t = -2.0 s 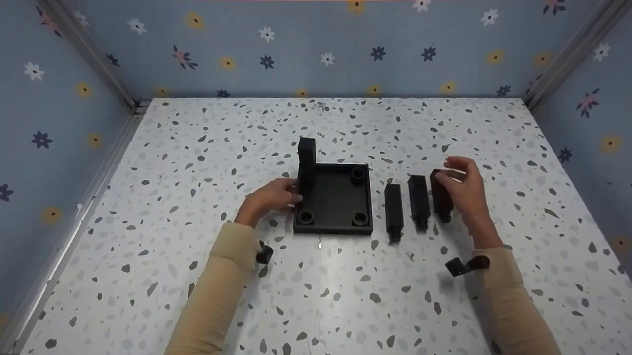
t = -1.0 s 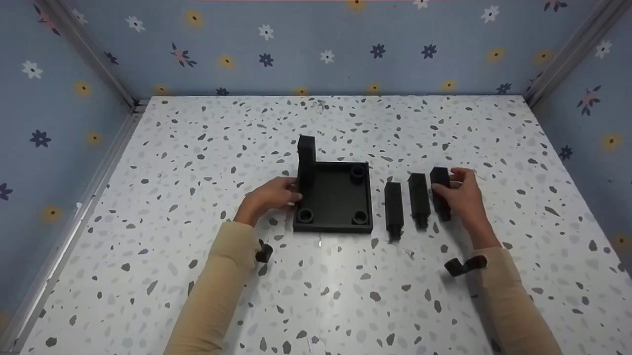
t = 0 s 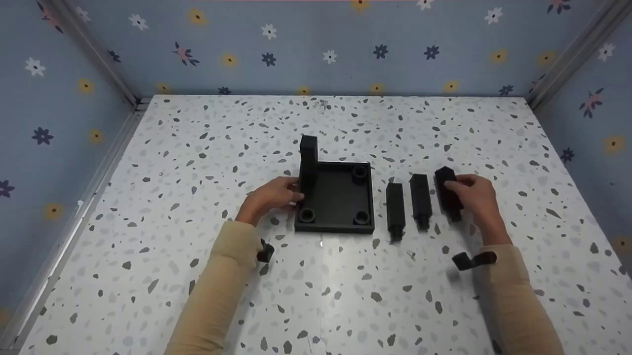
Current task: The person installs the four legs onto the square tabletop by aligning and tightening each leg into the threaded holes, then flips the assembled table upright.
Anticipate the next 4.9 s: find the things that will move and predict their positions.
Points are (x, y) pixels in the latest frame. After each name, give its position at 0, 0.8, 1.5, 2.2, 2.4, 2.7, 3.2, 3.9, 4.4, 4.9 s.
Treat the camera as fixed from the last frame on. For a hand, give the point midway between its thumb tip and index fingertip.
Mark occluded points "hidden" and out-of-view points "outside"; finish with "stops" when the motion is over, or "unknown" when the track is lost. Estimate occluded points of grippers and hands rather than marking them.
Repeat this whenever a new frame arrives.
black table leg: (448, 193) (450, 183) (436, 170) (410, 162) (405, 159) (398, 155) (383, 152) (367, 151) stops
right hand: (443, 174) (445, 162) (435, 149) (410, 142) (405, 140) (397, 138) (383, 137) (367, 137) (364, 139) (364, 143)

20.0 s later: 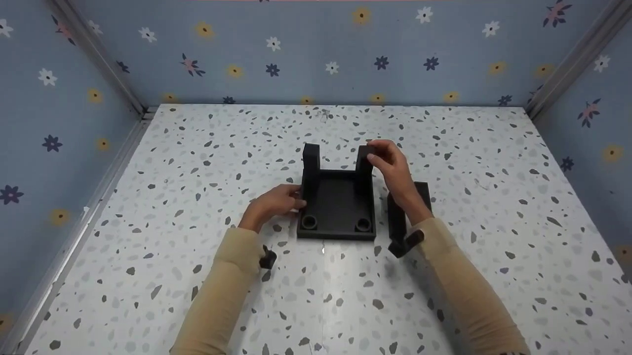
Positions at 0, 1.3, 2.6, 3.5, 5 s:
right hand: (361, 145) (358, 147) (389, 146) (413, 166) (418, 180)

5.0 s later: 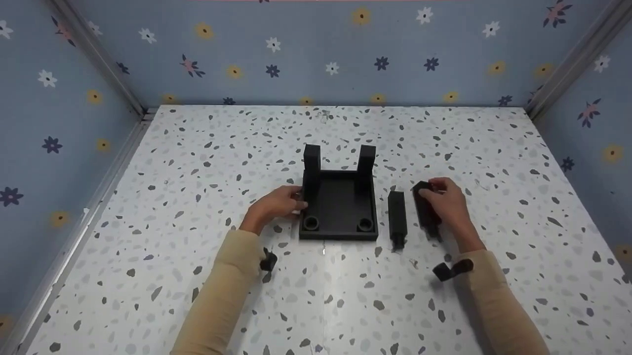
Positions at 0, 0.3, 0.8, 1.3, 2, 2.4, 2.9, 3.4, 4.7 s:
black table leg: (427, 210) (428, 209) (430, 207) (427, 198) (409, 188) (387, 191) (363, 195) (337, 199) (307, 210)
right hand: (418, 181) (423, 180) (428, 177) (425, 169) (410, 159) (388, 163) (363, 167) (336, 175) (304, 193)

